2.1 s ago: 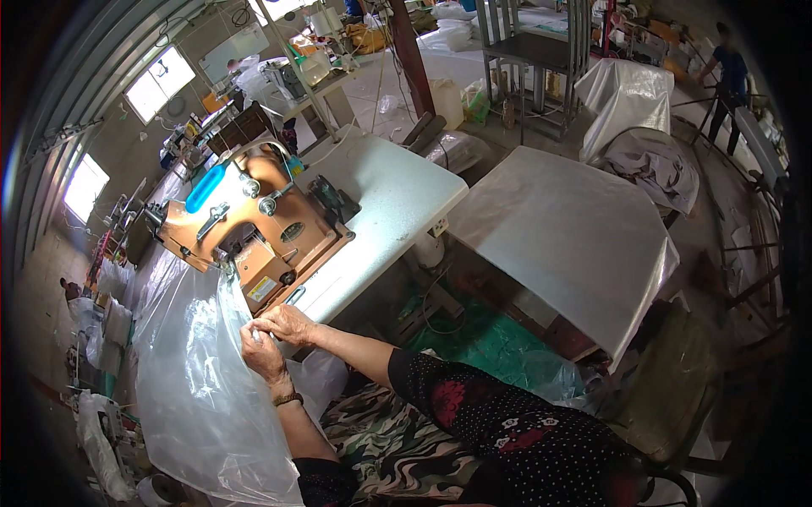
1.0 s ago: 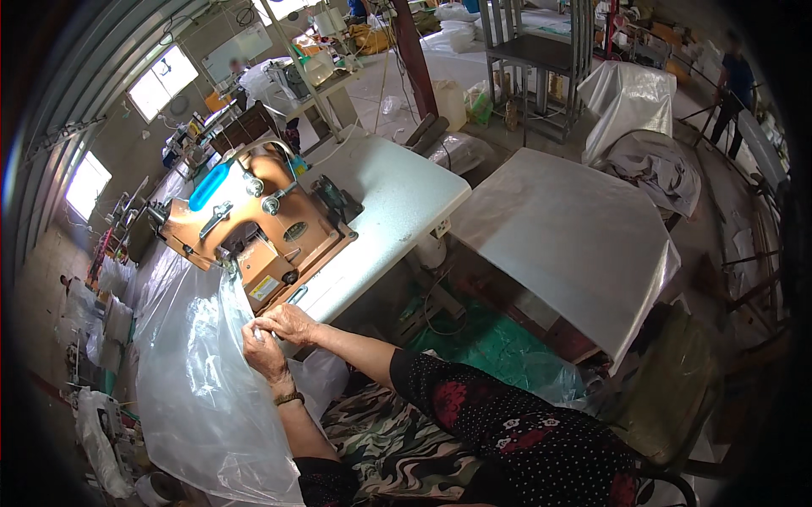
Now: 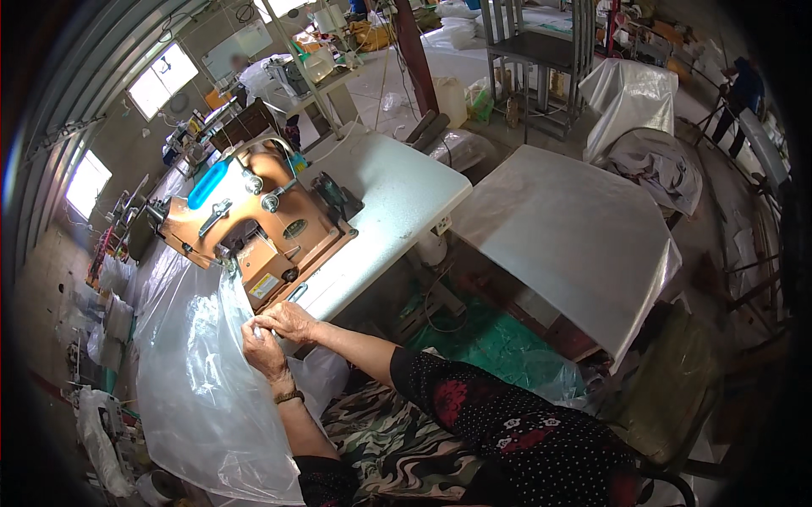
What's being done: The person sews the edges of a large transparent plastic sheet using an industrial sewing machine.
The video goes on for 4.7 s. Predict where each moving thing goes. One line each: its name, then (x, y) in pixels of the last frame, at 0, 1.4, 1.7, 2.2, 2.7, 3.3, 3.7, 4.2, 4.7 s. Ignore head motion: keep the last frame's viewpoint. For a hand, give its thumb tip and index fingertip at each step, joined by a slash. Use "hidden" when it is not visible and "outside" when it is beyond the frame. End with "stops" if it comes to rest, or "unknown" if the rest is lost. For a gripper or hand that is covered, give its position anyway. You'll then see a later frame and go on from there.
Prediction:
large transparent plastic sheet: (207, 390) (206, 393) (209, 391) (207, 385) (210, 396) (229, 409) (226, 409) (222, 402) (223, 401)
left hand: (259, 329)/(254, 322) (261, 329)/(255, 324) (261, 327)/(256, 322) (261, 326)/(256, 321) (268, 325)/(263, 319) (289, 416)/(270, 399) (295, 417)/(265, 401) (306, 407)/(291, 389) (276, 408)/(275, 400)
right hand: (254, 321)/(261, 325) (256, 327)/(254, 320) (259, 324)/(255, 320) (258, 323)/(255, 321) (260, 325)/(261, 324) (326, 405)/(326, 389) (321, 390)/(317, 381) (307, 389)/(309, 376) (314, 417)/(323, 416)

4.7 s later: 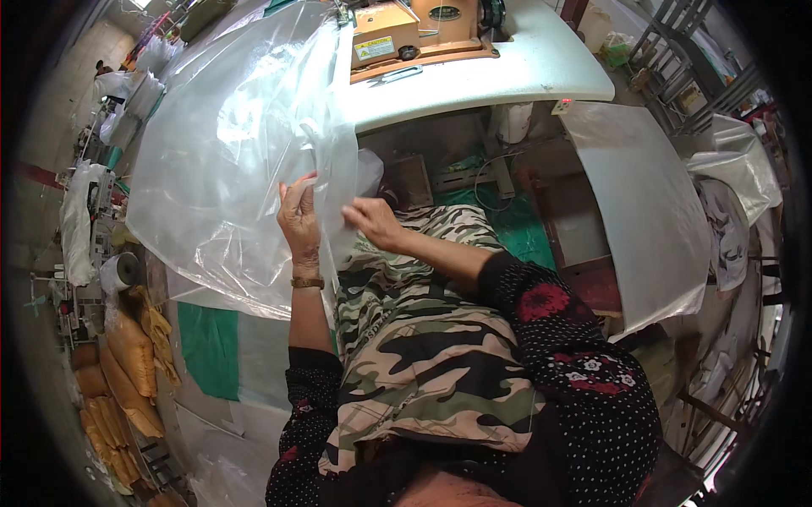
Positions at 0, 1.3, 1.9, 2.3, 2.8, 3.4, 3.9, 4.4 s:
large transparent plastic sheet: (247, 158) (257, 201) (242, 175) (239, 184) (243, 183) (237, 184) (195, 151) (234, 189)
left hand: (309, 186)/(312, 176) (361, 210)/(358, 205) (360, 214)/(357, 206) (371, 215)/(368, 214) (362, 210)/(358, 211) (346, 214)/(345, 214) (339, 160)/(332, 156) (337, 220)/(339, 217)
right hand: (344, 213)/(352, 218) (372, 249)/(383, 247) (370, 258)/(380, 256) (374, 260)/(383, 258) (378, 261)/(378, 255) (389, 228)/(387, 224) (336, 164)/(332, 157) (315, 225)/(311, 217)

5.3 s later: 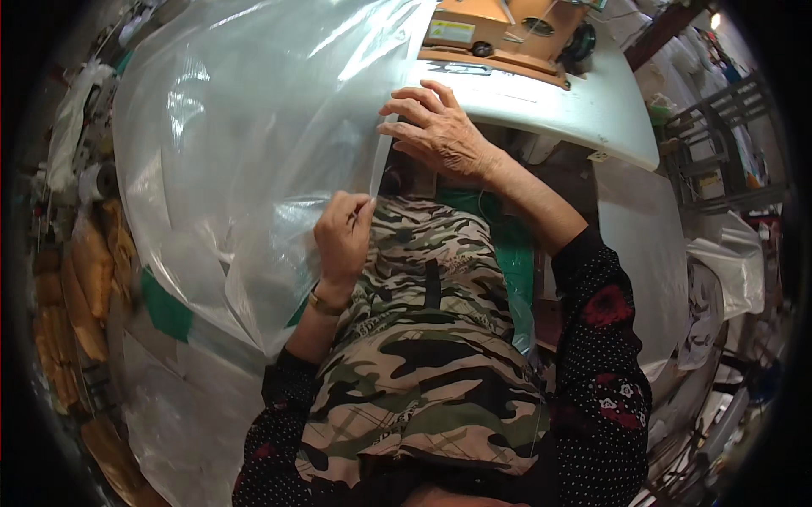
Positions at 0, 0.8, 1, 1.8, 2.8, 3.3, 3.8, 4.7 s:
large transparent plastic sheet: (260, 158) (260, 225) (263, 234) (263, 238) (264, 192) (270, 135) (265, 110) (259, 122)
left hand: (369, 204)/(365, 204) (375, 201)/(380, 208) (381, 209)/(365, 191) (367, 210)/(363, 186) (398, 209)/(394, 201) (400, 193)/(396, 193) (410, 99)/(409, 99) (422, 84)/(421, 54)
right hand: (401, 146)/(384, 131) (395, 188)/(383, 189) (400, 190)/(388, 189) (385, 181)/(376, 175) (406, 88)/(425, 55) (410, 75)/(414, 89) (419, 20)/(432, 36) (430, 32)/(423, 18)

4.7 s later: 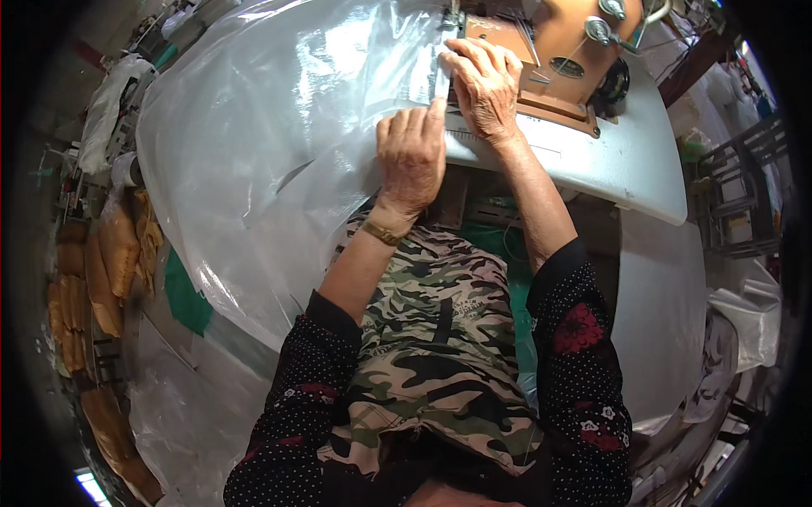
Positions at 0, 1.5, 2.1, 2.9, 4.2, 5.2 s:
large transparent plastic sheet: (279, 158) (294, 137) (282, 130) (273, 131) (253, 150) (278, 128)
small metal thread snips: hidden hidden hidden hidden (491, 114) (511, 118)
left hand: (444, 130)/(443, 98) (430, 155)/(439, 134) (429, 116)/(440, 97) (434, 68)/(442, 53) (374, 88)/(376, 74) (435, 145)/(436, 138)
right hand: (457, 71)/(449, 56) (455, 71)/(448, 57) (457, 72)/(447, 53) (456, 72)/(450, 46) (484, 124)/(506, 111) (452, 100)/(444, 75)

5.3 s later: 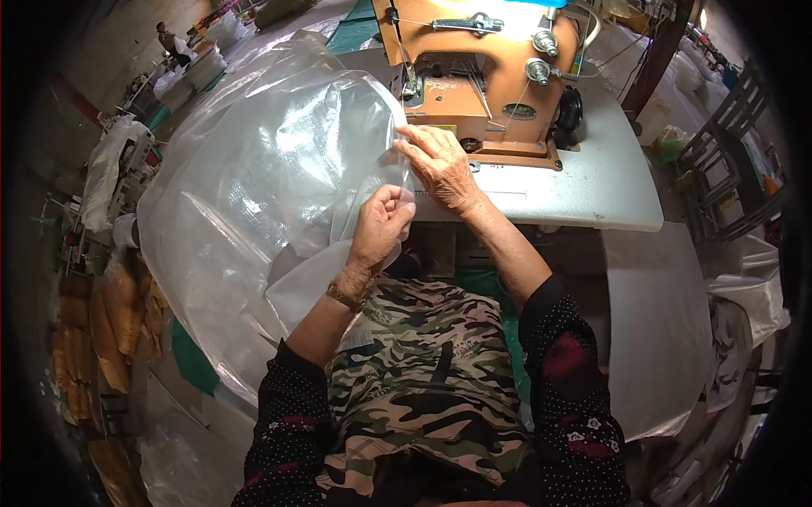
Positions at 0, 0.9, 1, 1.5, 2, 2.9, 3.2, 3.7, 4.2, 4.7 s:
large transparent plastic sheet: (269, 203) (257, 201) (256, 203) (256, 202) (254, 203) (256, 195) (258, 192) (264, 193) (292, 199) (298, 197)
left hand: (412, 206)/(412, 199) (380, 121)/(380, 106) (381, 122)/(381, 107) (384, 125)/(394, 103) (379, 133)/(384, 118) (367, 154)/(376, 143) (388, 154)/(404, 144) (388, 128)/(404, 112) (339, 69)/(350, 65) (378, 98)/(370, 96)
right hand: (414, 161)/(402, 143) (418, 164)/(410, 154) (420, 165)/(410, 154) (415, 168)/(406, 156) (408, 171)/(400, 159) (411, 183)/(394, 168) (425, 156)/(410, 136) (417, 151)/(419, 146) (415, 152)/(423, 154) (424, 147)/(416, 122)

